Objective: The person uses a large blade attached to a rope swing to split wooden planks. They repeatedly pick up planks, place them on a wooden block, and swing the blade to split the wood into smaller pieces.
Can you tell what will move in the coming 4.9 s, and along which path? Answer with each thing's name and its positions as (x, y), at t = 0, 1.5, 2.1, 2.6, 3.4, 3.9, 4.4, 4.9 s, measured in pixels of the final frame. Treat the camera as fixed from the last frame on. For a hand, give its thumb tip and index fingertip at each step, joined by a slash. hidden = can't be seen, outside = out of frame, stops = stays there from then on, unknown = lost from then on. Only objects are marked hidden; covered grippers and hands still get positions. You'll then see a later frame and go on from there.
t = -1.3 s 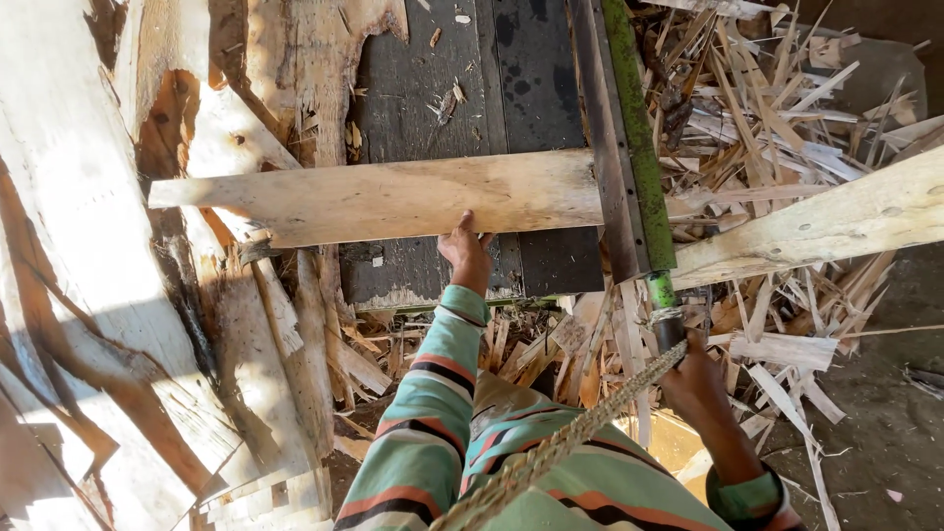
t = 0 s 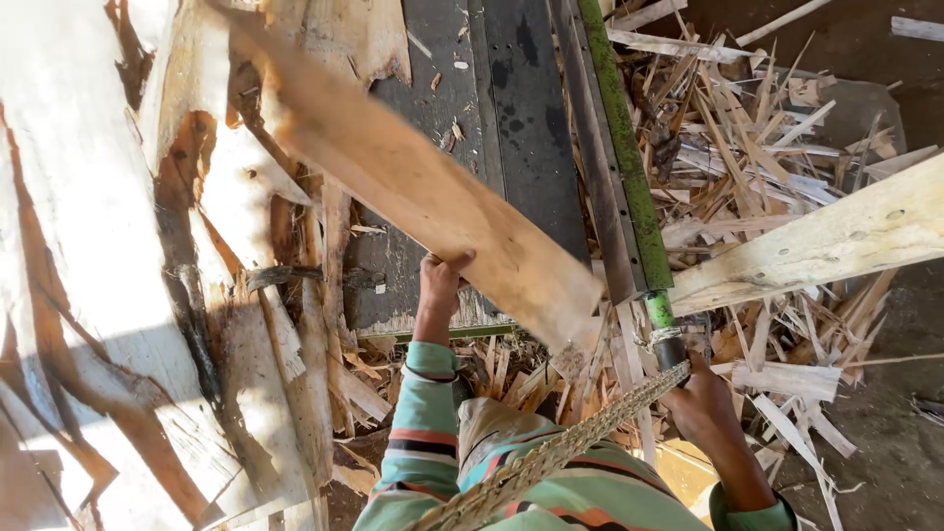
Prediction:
short wooden veneer plank: (420, 192) (385, 239) (385, 237) (351, 262) (448, 226) (453, 229) (430, 273) (333, 333)
large green blade with handle: (617, 155) (612, 164) (611, 150) (624, 173) (647, 165) (610, 180) (617, 143) hidden
left hand: (470, 249)/(463, 243) (414, 313)/(409, 306) (377, 269)/(379, 268) (324, 301)/(319, 293) (438, 251)/(432, 247) (436, 255)/(430, 254) (421, 289)/(416, 288) (339, 342)/(330, 328)
right hand: (662, 387)/(680, 356) (647, 386)/(670, 369) (653, 377)/(674, 373) (687, 370)/(678, 356) (700, 383)/(708, 351) (634, 382)/(642, 356) (690, 378)/(658, 368) (521, 337)/(511, 321)

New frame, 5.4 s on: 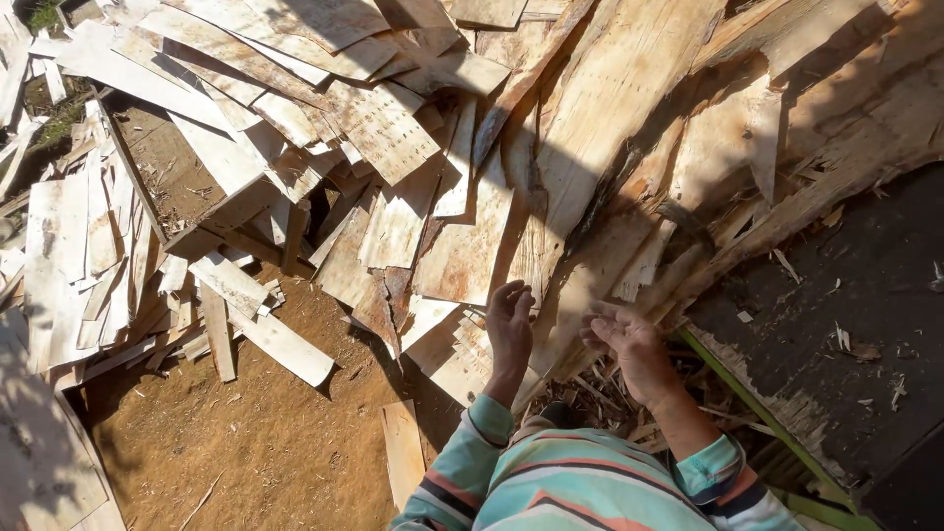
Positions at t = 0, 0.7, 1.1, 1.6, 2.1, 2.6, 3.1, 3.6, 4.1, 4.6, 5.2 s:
long wooden veneer plank: (612, 118) (612, 118) (612, 118) (631, 130) (680, 226) (717, 189) outside outside outside outside outside
left hand: (526, 295)/(524, 284) (543, 337)/(535, 294) (538, 343)/(512, 291) (520, 321)/(501, 289) (606, 354)/(597, 324) (708, 336)/(709, 304) (886, 460)/(936, 408) outside outside outside outside
right hand: (599, 325)/(591, 309) (604, 385)/(606, 373) (548, 324)/(552, 311) (555, 311)/(555, 312) (708, 416)/(704, 420) (652, 465)/(728, 427) (714, 498)/(739, 495) outside outside outside outside

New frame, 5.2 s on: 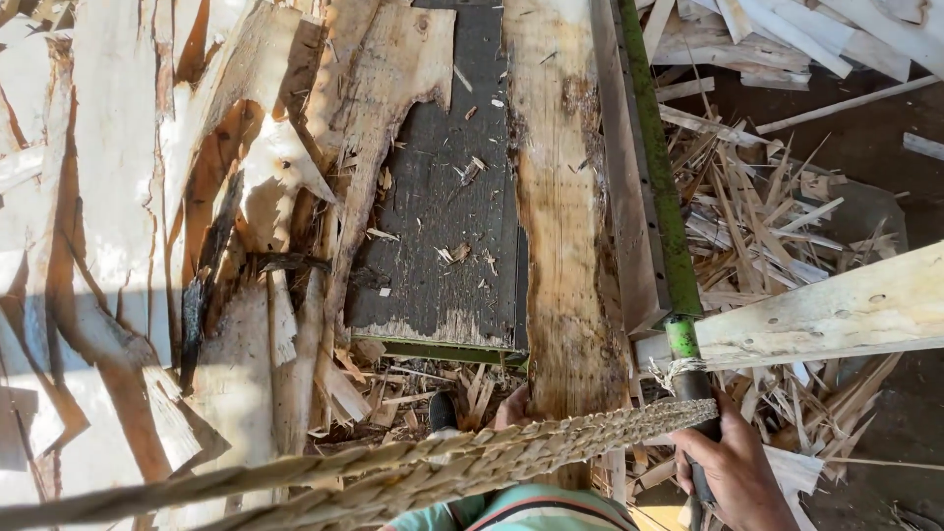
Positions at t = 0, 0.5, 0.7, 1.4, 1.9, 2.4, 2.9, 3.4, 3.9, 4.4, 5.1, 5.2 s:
long wooden veneer plank: (563, 207) (565, 206) (570, 194) (566, 205) (557, 201) (536, 195) (526, 159) (553, 183) (535, 215) (544, 221) (558, 223) (561, 219)
large green blade with handle: (646, 170) (638, 186) (653, 183) (622, 212) (634, 209) (630, 193) (638, 168) (641, 180) (638, 180) (648, 175) stops
left hand: (547, 406)/(547, 386) (549, 393)/(539, 366) (560, 354)/(546, 325) (566, 338)/(547, 312) (545, 335)/(537, 309) (529, 382)/(489, 333) (519, 338)/(506, 302) (504, 321)/(511, 304) (522, 378)/(505, 337) (523, 394)/(510, 345) (540, 377)/(525, 334) (541, 373)/(526, 329)
right hand: (669, 427)/(677, 398) (655, 428)/(671, 412) (668, 432)/(681, 411) (639, 429)/(649, 412) (659, 435)/(672, 402) (656, 436)/(662, 419) (653, 417)/(655, 396) (652, 425)/(667, 416) (651, 428)/(664, 413) (661, 423)/(668, 402) (675, 419)/(677, 412) (685, 420)/(685, 409)

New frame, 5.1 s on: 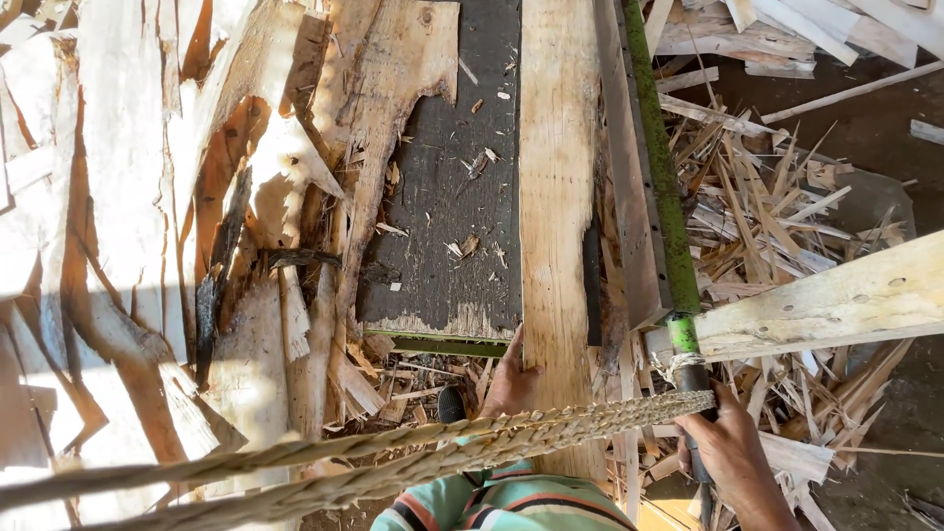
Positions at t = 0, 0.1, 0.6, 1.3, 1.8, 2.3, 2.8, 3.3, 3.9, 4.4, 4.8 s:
long wooden veneer plank: (558, 214) (560, 210) (561, 202) (559, 214) (560, 222) (548, 212) (551, 216) (554, 228) (526, 152) (537, 218) (537, 210)
large green blade with handle: (649, 170) (654, 166) (654, 173) (652, 185) (640, 192) (621, 186) (630, 203) (651, 228) (637, 186) (646, 204) (645, 202)
left hand: (541, 369)/(526, 327) (542, 365)/(526, 321) (544, 352)/(526, 311) (545, 353)/(527, 311) (545, 348)/(525, 309) (545, 347)/(521, 309) (533, 324)/(526, 308) (540, 263)/(539, 268) (513, 253)/(514, 229) (523, 354)/(495, 322) (539, 362)/(515, 333)
right hand: (677, 410)/(679, 402) (686, 410)/(687, 399) (686, 410)/(686, 396) (684, 403)/(687, 391) (657, 402)/(672, 392) (654, 398)/(663, 382) (647, 404)/(665, 391) (658, 406)/(674, 399) (652, 402)/(671, 398) stops

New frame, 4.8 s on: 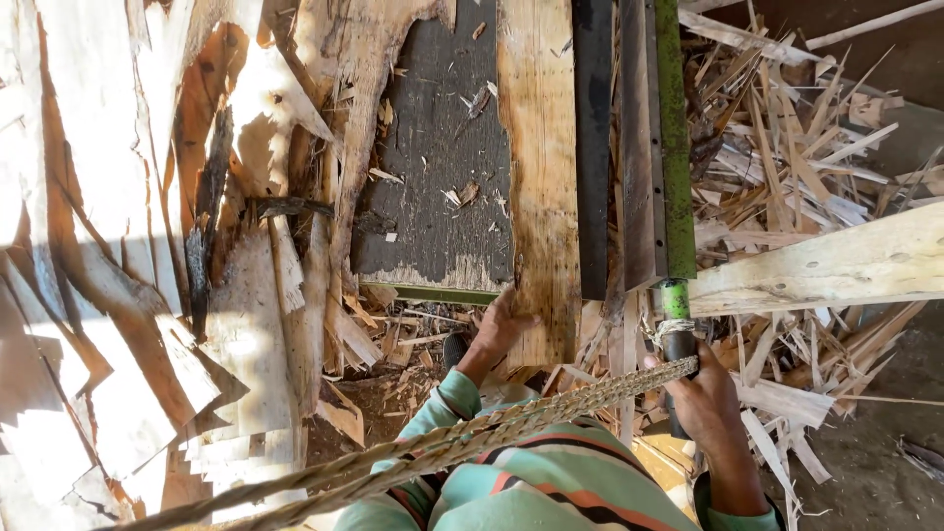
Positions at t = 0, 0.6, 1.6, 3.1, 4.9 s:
long wooden veneer plank: (541, 155) (566, 172) (581, 120) (550, 140) outside
large green blade with handle: (659, 148) (669, 171) (650, 135) (630, 153) hidden
left hand: (535, 315)/(513, 284) (544, 303)/(521, 273) (568, 266)/(552, 232) (545, 258)/(524, 224) (197, 284)/(188, 271)
right hand: (648, 362)/(665, 349) (652, 359)/(668, 348) (652, 378)/(667, 352) (634, 362)/(658, 343) (485, 365)/(471, 341)

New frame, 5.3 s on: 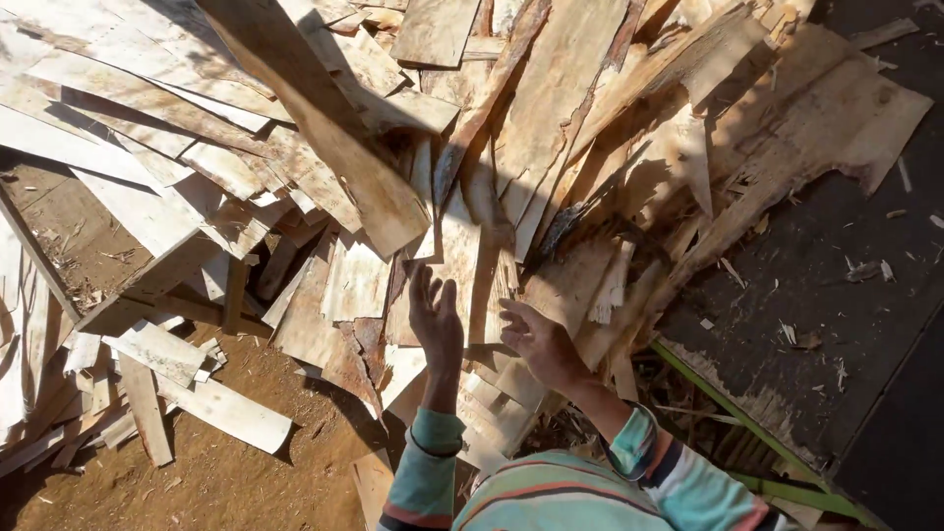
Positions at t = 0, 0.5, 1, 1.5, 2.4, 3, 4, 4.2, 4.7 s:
long dark bark strip: (568, 218) (568, 218) (568, 218) (548, 235) (779, 277) hidden hidden hidden hidden
short dark bark scrap: (604, 233) (604, 233) (604, 233) (604, 233) (604, 233) (586, 229) (916, 338) hidden hidden
left hand: (450, 285)/(421, 263) (522, 354)/(525, 336) (541, 522)/(646, 502) (539, 345)/(542, 324) (523, 305)/(515, 277) (536, 337)/(502, 287) (554, 343)/(548, 304) (578, 355)/(575, 312) (576, 355)/(579, 329)
right hand: (504, 335)/(503, 301) (560, 375)/(566, 364) (548, 346)/(559, 330) (527, 254)/(545, 256) (795, 271)/(802, 264) (578, 238)/(600, 216) (861, 300)/(857, 300) (902, 314)/(915, 315) (653, 314)/(684, 290)

